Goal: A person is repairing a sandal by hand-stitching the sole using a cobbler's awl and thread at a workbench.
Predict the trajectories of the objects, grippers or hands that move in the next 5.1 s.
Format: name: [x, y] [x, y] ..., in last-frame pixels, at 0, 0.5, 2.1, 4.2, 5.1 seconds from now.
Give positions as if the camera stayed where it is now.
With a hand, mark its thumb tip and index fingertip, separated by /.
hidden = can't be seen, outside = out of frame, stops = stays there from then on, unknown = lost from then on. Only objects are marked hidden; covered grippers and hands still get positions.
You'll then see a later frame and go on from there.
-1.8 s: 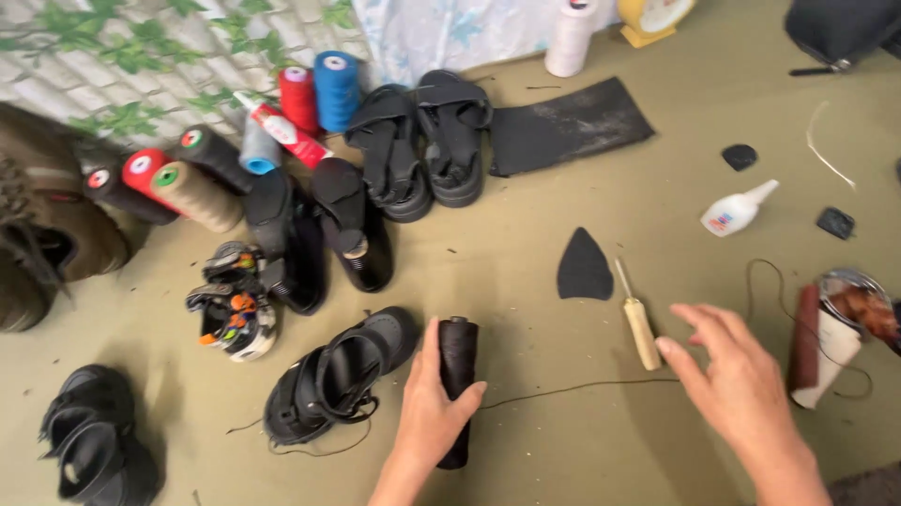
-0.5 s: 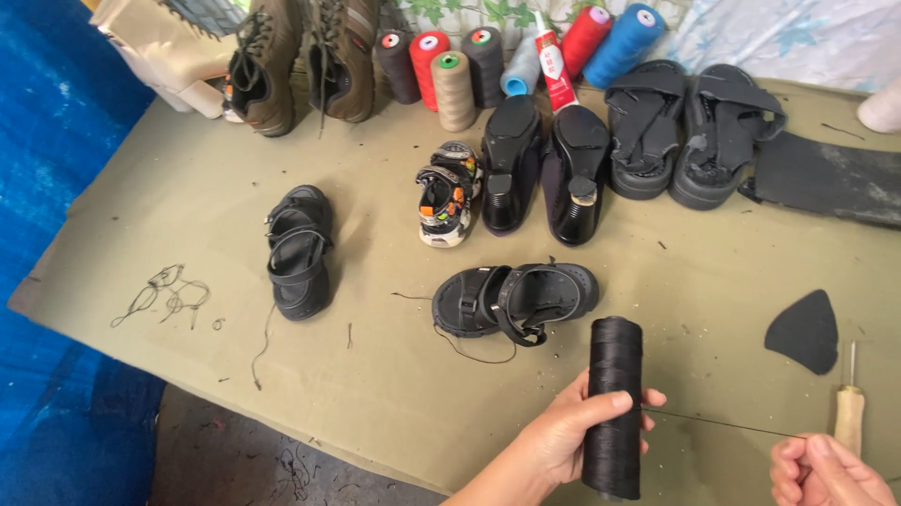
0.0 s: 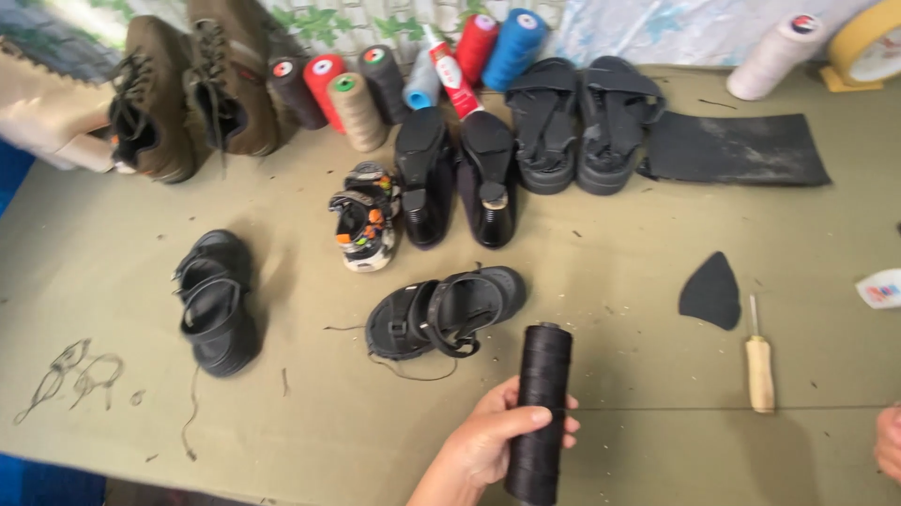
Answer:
large black thread spool: [539, 412] [513, 361] [562, 350] hidden hidden
left hand: [550, 413]/[557, 390] [497, 379]/[510, 339] [558, 369]/[553, 346] [476, 424]/[476, 404] [391, 363]/[374, 337]

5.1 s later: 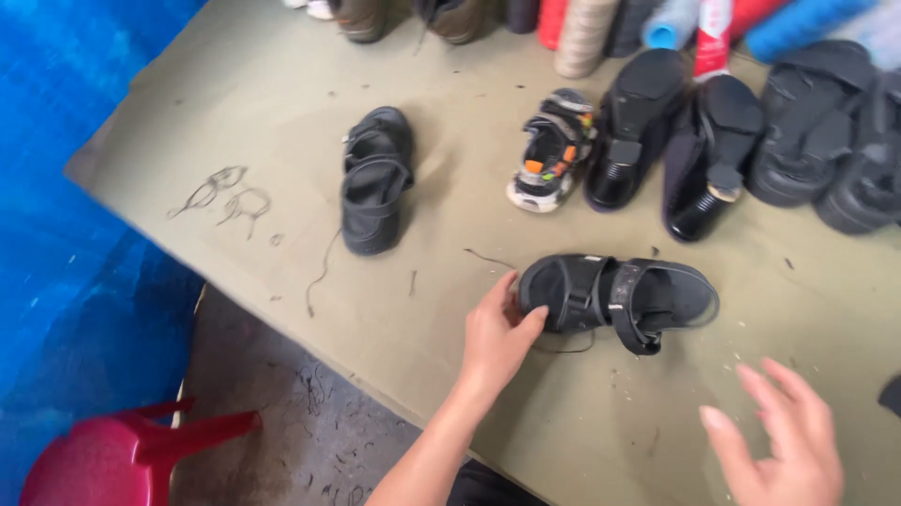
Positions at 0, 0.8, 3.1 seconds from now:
black strap sandal: [617, 297] [692, 376] [736, 375]
left hand: [539, 314]/[519, 279] [654, 444]/[636, 392] [559, 449]/[550, 402]
right hand: [723, 420]/[753, 377] outside outside

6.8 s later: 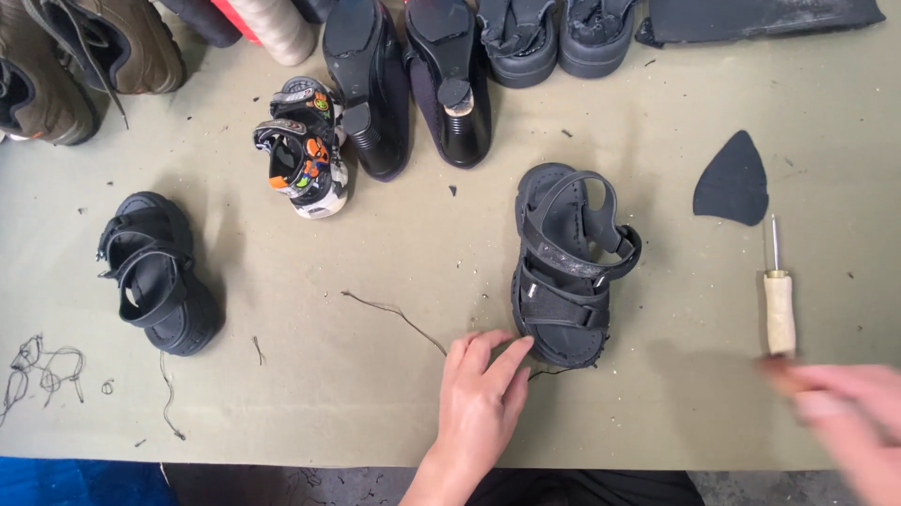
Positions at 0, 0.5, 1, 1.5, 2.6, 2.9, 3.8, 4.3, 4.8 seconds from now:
black strap sandal: [566, 267] [561, 271] [560, 270] [546, 274] [519, 274] [516, 267] [512, 295] [492, 303] [496, 299]
reddish-brown wax block: [783, 374] [631, 357] [657, 340] [628, 321] [546, 196] [548, 252] [611, 197] [611, 207] [555, 262]
left hand: [516, 363]/[526, 340] [515, 352]/[533, 336] [552, 347]/[550, 296] [513, 300]/[528, 260] [491, 289]/[485, 259] [499, 277]/[479, 256] [528, 208]/[518, 216] [561, 238]/[553, 236] [529, 401]/[514, 374]
right hand: [754, 404]/[734, 383] [638, 383]/[624, 363] [672, 359]/[659, 336] [646, 328]/[626, 312] [563, 210]/[544, 202] [572, 265]/[546, 257] [627, 217]/[615, 195] [623, 232]/[606, 213] [581, 277]/[563, 256]

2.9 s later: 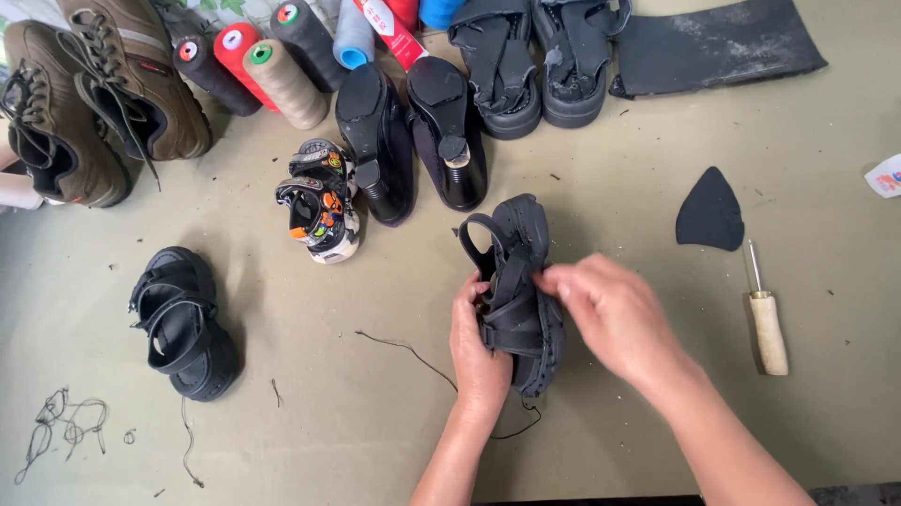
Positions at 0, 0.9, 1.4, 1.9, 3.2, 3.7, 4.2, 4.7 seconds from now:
black strap sandal: [518, 298] [517, 323] [499, 333] [502, 329] [476, 300] [502, 293] stops
reddish-brown wax block: [546, 281] [597, 229] [598, 238] [552, 289] [649, 312] [590, 279] [611, 303] [582, 263]
left hand: [503, 307]/[484, 289] [525, 243]/[516, 250] [558, 268]/[550, 267] [540, 426]/[524, 400] [525, 319]/[477, 310] [546, 313]/[507, 284] [552, 296]/[510, 287] [553, 294]/[509, 282]
right hand: [569, 292]/[544, 286] [614, 246]/[601, 227] [611, 260]/[594, 243] [576, 301]/[559, 284] [670, 317]/[656, 298] [607, 290]/[598, 275] [622, 316]/[606, 301] [602, 278]/[584, 271]

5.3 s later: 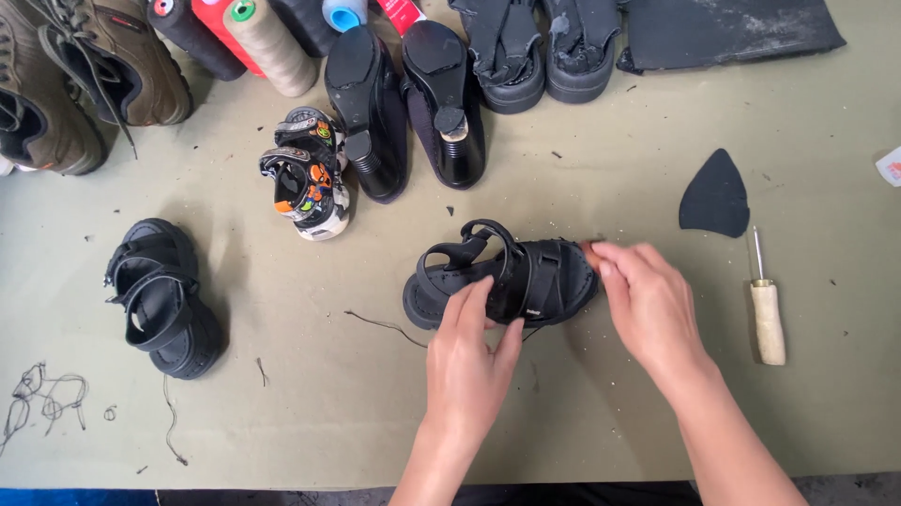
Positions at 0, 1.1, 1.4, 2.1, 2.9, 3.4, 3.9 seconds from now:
black strap sandal: [501, 282] [517, 257] [515, 259] [515, 266] [498, 292] [417, 298] [415, 350]
reddish-brown wax block: [593, 253] [597, 240] [554, 286] [553, 291] [643, 277] [648, 273] [654, 269]
black stitching thread: [394, 327] [394, 327] [394, 327] [394, 327] [394, 327] [519, 269] hidden
left hand: [514, 322]/[487, 279] [526, 256]/[510, 221] [521, 252]/[508, 219] [505, 248]/[508, 217] [483, 259]/[487, 242] [386, 277]/[369, 228] [477, 423]/[475, 452]
right hand: [615, 269]/[598, 252] [606, 264]/[596, 241] [568, 305]/[549, 288] [566, 314]/[553, 287] [654, 286]/[642, 266] [564, 322]/[589, 243] [535, 351]/[515, 295]

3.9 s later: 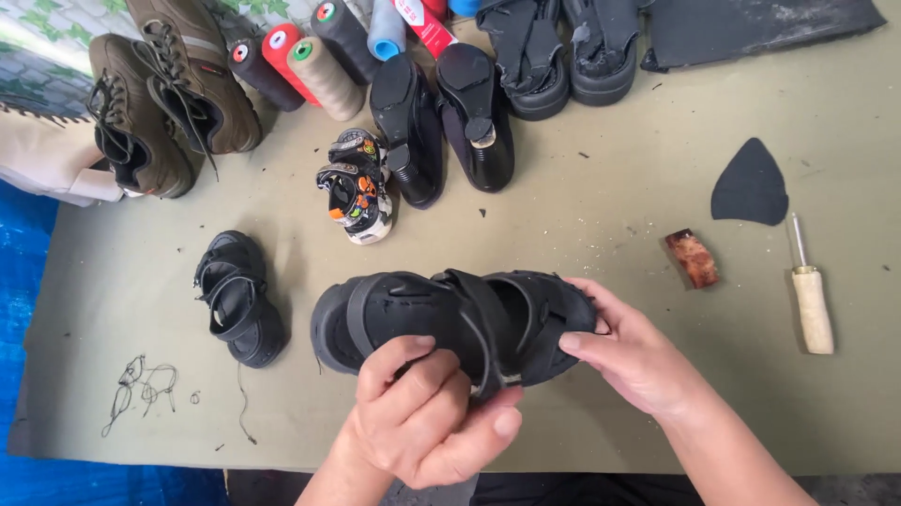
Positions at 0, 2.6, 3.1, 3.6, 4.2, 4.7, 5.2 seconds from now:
black strap sandal: [453, 329] [370, 203] [532, 259] [541, 277] [515, 273] [527, 246] [517, 251]
black stitching thread: hidden hidden hidden [600, 324] [593, 264] stops
left hand: [507, 386]/[502, 403] [424, 264]/[378, 195] [506, 310]/[583, 257] [517, 348]/[596, 286] [509, 305]/[568, 247] [509, 329]/[577, 257] [532, 292]/[573, 260]

